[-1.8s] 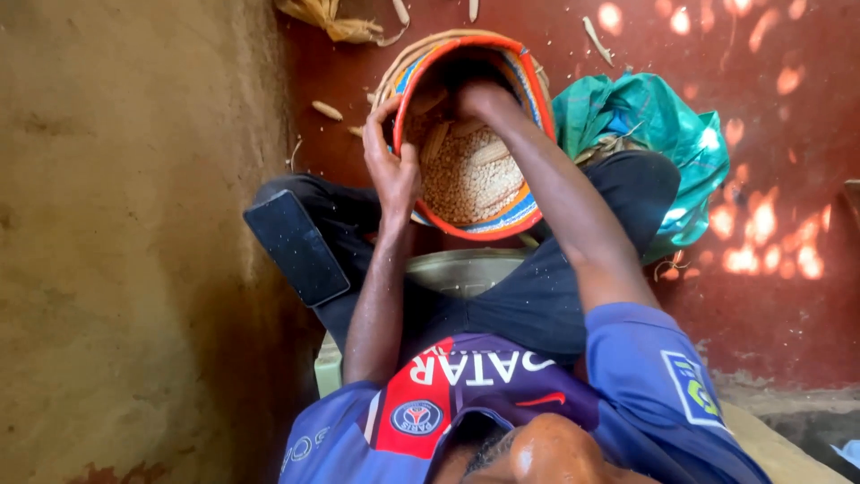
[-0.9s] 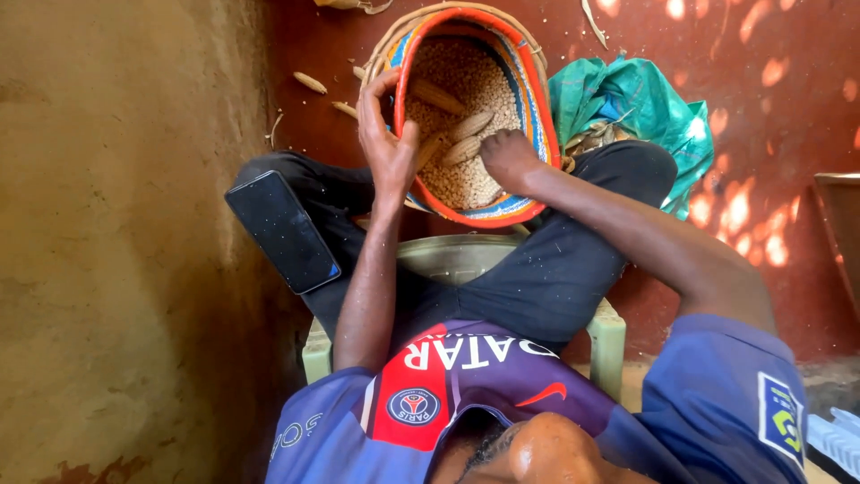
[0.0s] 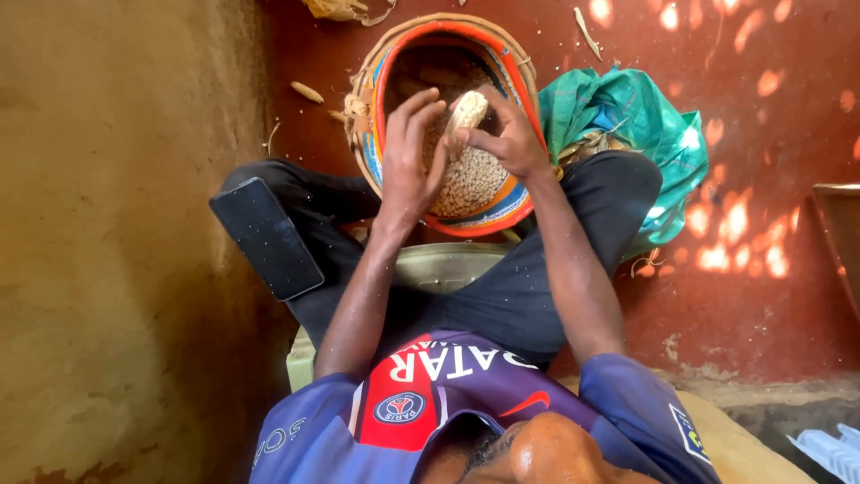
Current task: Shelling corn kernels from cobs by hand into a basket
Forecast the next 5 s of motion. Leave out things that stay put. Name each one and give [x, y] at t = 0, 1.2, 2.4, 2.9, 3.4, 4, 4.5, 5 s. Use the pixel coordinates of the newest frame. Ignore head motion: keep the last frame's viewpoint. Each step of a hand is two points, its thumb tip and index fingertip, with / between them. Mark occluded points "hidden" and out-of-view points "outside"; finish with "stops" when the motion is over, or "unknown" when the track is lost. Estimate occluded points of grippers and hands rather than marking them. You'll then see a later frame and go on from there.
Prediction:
white corn cob: [465, 117] [475, 141] [476, 142] [463, 150] [462, 150] [462, 150] [457, 147] [467, 148]
left hand: [445, 133]/[442, 104] [448, 109]/[449, 88] [447, 111]/[447, 92] [273, 256]/[272, 246] [247, 277]/[238, 253] [314, 259]/[211, 249] [314, 256]/[219, 245] [315, 259]/[221, 244]
right hand: [455, 129]/[454, 105] [467, 113]/[450, 112] [472, 109]/[455, 119] [457, 112]/[444, 119] [455, 113]/[444, 122] [453, 114]/[442, 121] [453, 111]/[437, 119] [451, 123]/[448, 125]

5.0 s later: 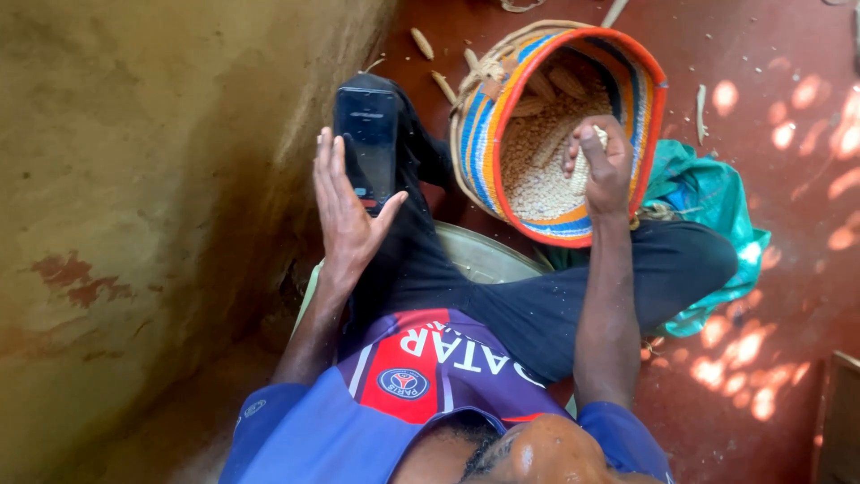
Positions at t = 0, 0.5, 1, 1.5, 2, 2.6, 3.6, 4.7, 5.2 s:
white corn cob: [586, 159] [608, 164] [607, 148] [586, 145] [579, 148] [576, 153] [574, 145] [602, 152] [589, 151]
left hand: [404, 192]/[339, 136] [616, 144]/[608, 102] [603, 143]/[617, 128] [599, 136]/[606, 136] [601, 145]/[605, 141] [601, 138]/[605, 133] [586, 135]/[598, 112] [609, 128]/[640, 86] [598, 99]/[613, 88]
right hand: [585, 129]/[579, 130] [614, 127]/[605, 131] [653, 114]/[623, 104] [629, 121]/[617, 102] [643, 114]/[630, 106] [644, 114]/[635, 104] [633, 118]/[623, 113] [608, 128]/[601, 101] [589, 132]/[588, 110]

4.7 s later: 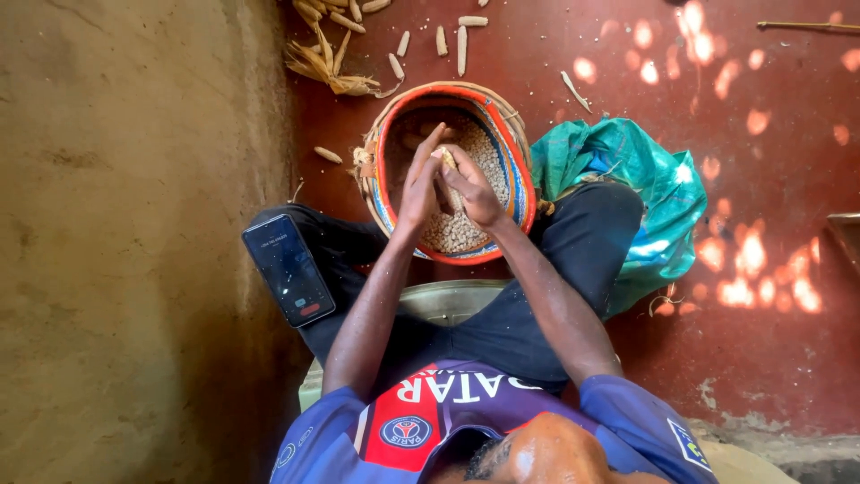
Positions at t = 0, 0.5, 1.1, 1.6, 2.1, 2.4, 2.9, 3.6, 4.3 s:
left hand: [443, 162]/[447, 123] [425, 146]/[436, 131] [426, 148]/[434, 133] [428, 147]/[432, 133] [431, 149]/[436, 133] [431, 151]/[444, 137] [435, 150]/[443, 137] [450, 156]/[445, 137] [427, 154]/[427, 143]
right hand: [440, 163]/[425, 147] [432, 172]/[425, 156] [427, 175]/[423, 152] [427, 182]/[423, 161] [434, 171]/[428, 156] [460, 154]/[443, 158] [451, 158]/[441, 145] [458, 153]/[439, 148] [442, 164]/[430, 147]

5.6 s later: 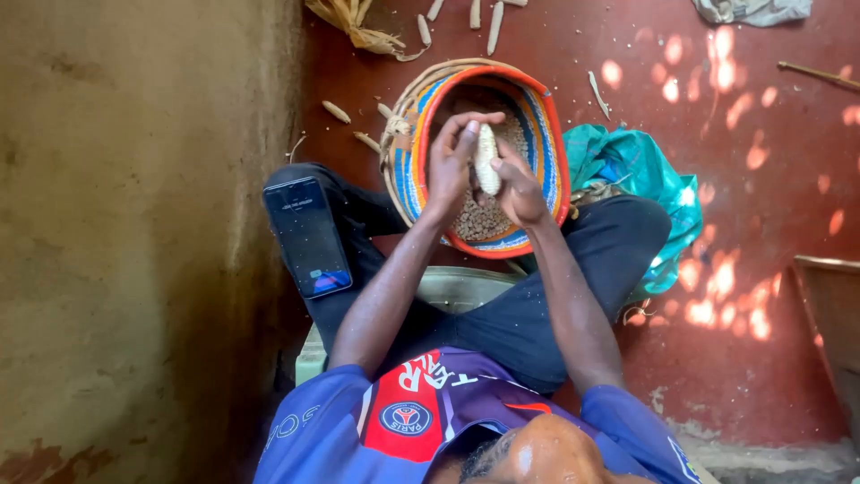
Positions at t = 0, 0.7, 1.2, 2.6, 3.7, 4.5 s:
white corn cob: [486, 159] [492, 148] [491, 153] [517, 155] [510, 152] [500, 146]
left hand: [479, 123]/[491, 114] [485, 122]/[495, 115] [478, 125]/[490, 118] [520, 150]/[521, 142] [510, 158]/[523, 136] [516, 152]/[515, 124]
right hand: [490, 160]/[475, 135] [482, 155]/[477, 134] [492, 157]/[478, 141] [536, 129]/[524, 113] [536, 130]/[522, 121] [529, 132]/[515, 129]

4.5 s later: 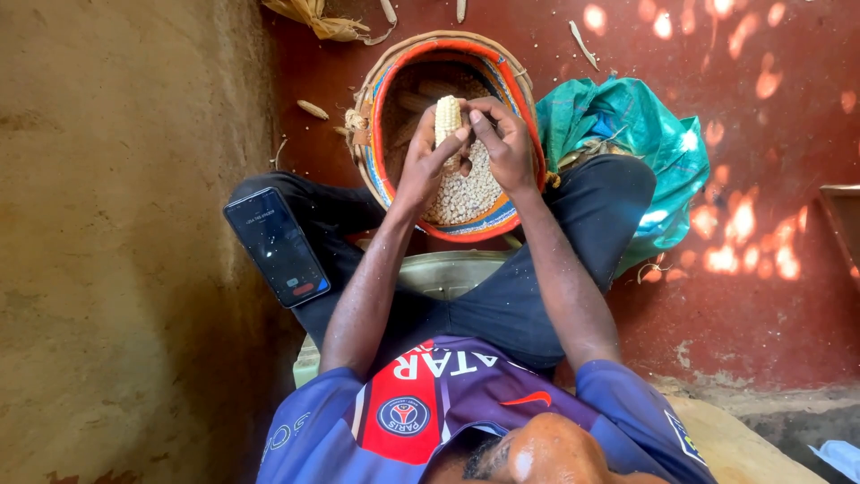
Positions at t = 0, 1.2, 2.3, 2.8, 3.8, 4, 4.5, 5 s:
left hand: [465, 133]/[462, 103] [447, 127]/[454, 101] [454, 127]/[447, 99] [454, 126]/[448, 99] [445, 120]/[442, 105] [441, 115]/[441, 100] [451, 124]/[444, 105] [449, 120]/[449, 107]
right hand: [476, 110]/[463, 109] [474, 114]/[462, 114] [468, 118]/[458, 116] [471, 117]/[458, 113] [464, 121]/[452, 114] stops

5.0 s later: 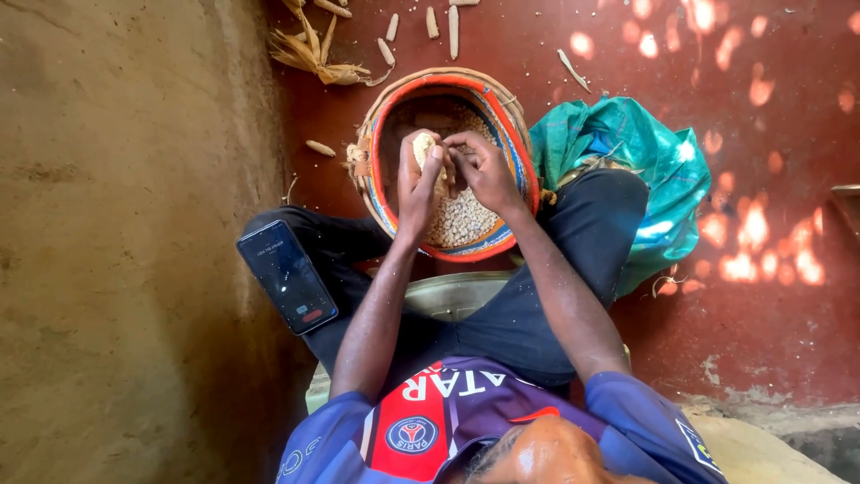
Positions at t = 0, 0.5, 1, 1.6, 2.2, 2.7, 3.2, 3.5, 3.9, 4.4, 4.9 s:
white corn cob: [430, 160] [434, 164] [436, 170] [438, 165] [434, 170] [440, 168] [445, 168] [441, 168] [442, 170] [439, 163] [428, 163]
left hand: [437, 148]/[437, 136] [439, 151]/[446, 145] [447, 154]/[450, 158] [449, 152]/[452, 150] [449, 155]/[449, 157] [456, 158]/[454, 156] [448, 154]/[458, 136] [454, 158]/[456, 149] [446, 153]/[458, 150] [457, 158]/[447, 127] [418, 141]/[428, 135]
right hand: [451, 148]/[440, 141] [453, 149]/[441, 144] [449, 153]/[437, 150] [453, 147]/[437, 149] [450, 154]/[435, 151] [452, 151]/[439, 153] stops

